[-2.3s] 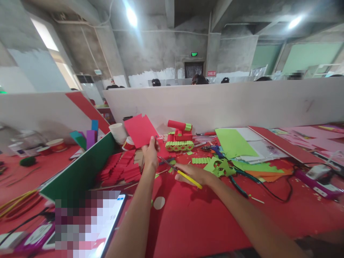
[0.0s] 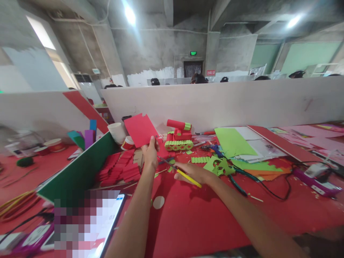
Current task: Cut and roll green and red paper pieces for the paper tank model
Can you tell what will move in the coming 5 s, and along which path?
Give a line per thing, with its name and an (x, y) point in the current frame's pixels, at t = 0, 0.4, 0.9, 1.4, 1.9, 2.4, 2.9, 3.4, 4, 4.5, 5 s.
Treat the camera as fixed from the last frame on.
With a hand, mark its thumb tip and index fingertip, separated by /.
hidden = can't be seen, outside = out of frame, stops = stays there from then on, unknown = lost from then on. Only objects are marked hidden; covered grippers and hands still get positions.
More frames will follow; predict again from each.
yellow-handled scissors: (181, 173) (181, 173) (181, 172) (181, 172) (181, 172) (181, 172) (181, 172) (180, 171) (181, 171) (189, 158) (188, 158)
notched red paper sheet: (141, 130) (141, 130) (141, 130) (141, 130) (141, 129) (141, 130) (140, 130) (140, 130) (140, 131) (154, 126) (164, 126)
left hand: (154, 134)/(155, 142) (154, 134)/(155, 142) (154, 135)/(155, 143) (154, 135)/(156, 143) (154, 135)/(155, 142) (154, 135)/(155, 142) (154, 135)/(155, 143) (154, 135)/(154, 141) (154, 135)/(154, 143) (165, 137)/(166, 147) (171, 140)/(171, 151)
right hand: (174, 179)/(175, 176) (174, 179)/(175, 175) (174, 180)/(175, 176) (174, 180)/(175, 176) (175, 178)/(175, 175) (174, 180)/(174, 175) (173, 179)/(176, 175) (173, 180)/(177, 175) (175, 179)/(180, 175) (181, 160)/(181, 161) (180, 158)/(181, 161)

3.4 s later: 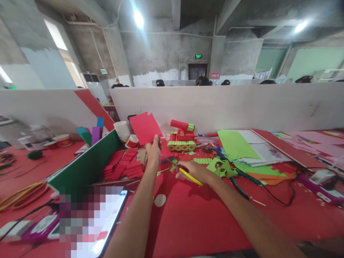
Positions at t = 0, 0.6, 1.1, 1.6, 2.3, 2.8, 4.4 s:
yellow-handled scissors: (183, 171) (184, 171) (192, 158) stops
notched red paper sheet: (146, 128) (145, 129) (159, 125) (168, 126) stops
left hand: (158, 134)/(158, 140) (158, 134)/(158, 141) (169, 136)/(170, 146) (175, 139)/(175, 150) stops
right hand: (176, 179)/(179, 174) (177, 177)/(182, 174) (184, 159)/(183, 160) (183, 157)/(184, 160) stops

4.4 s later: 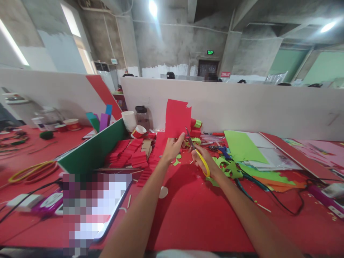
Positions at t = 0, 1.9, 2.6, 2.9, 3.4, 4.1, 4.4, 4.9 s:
yellow-handled scissors: (197, 152) (199, 152) (198, 152) (198, 151) (197, 151) (197, 153) (197, 153) (193, 158)
notched red paper sheet: (177, 120) (172, 126) (181, 117) (182, 118) (186, 118) (195, 124) (188, 130) (181, 137)
left hand: (185, 133)/(184, 145) (188, 137)/(186, 148) (186, 134)/(183, 143) (186, 134)/(183, 144) (186, 134)/(182, 140) (184, 132)/(181, 139) (182, 133)/(180, 135) (178, 131)/(175, 135)

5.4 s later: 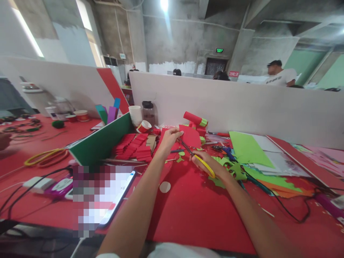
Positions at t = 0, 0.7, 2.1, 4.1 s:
yellow-handled scissors: (196, 157) (196, 157) (201, 152) (205, 150)
notched red paper sheet: (190, 137) (186, 136) (188, 127) (189, 127)
left hand: (186, 133)/(182, 135) (186, 134)/(179, 135) (183, 128)/(183, 129) (190, 129)/(188, 131)
right hand: (191, 160)/(192, 163) (190, 160)/(192, 163) (196, 152)/(194, 157) (204, 148)/(193, 154)

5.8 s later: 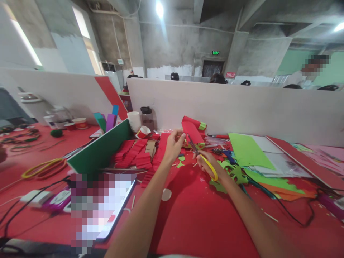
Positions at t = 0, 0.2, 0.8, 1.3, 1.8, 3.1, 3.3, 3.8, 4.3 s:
yellow-handled scissors: (202, 156) (200, 158) (199, 163) (198, 163) (198, 162) (202, 158) stops
notched red paper sheet: (192, 133) (195, 135) (193, 144) (199, 145) (196, 143) (193, 128) (193, 128) (196, 130) (199, 130)
left hand: (187, 135)/(186, 134) (186, 136)/(185, 137) (187, 142)/(181, 145) (188, 142)/(183, 145) (186, 141)/(180, 145) (182, 136)/(177, 136) (181, 135)/(176, 136) (184, 136)/(179, 138) (190, 142)/(193, 134)
right hand: (196, 156)/(193, 160) (195, 159)/(195, 162) (192, 167)/(199, 171) (192, 167)/(197, 172) (193, 166)/(196, 168) (200, 160)/(196, 145) (198, 163)/(196, 145) (197, 161)/(193, 148) (196, 159)/(193, 147)

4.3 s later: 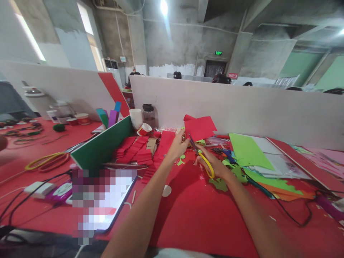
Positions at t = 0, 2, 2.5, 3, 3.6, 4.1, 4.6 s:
notched red paper sheet: (200, 128) (193, 144) (192, 139) (192, 142) (192, 147) (193, 148) hidden
left hand: (191, 140)/(194, 132) (190, 136)/(189, 134) (191, 137)/(188, 133) (189, 138)/(189, 131) (190, 138)/(191, 135) (192, 140)/(192, 136) (188, 141)/(187, 139)

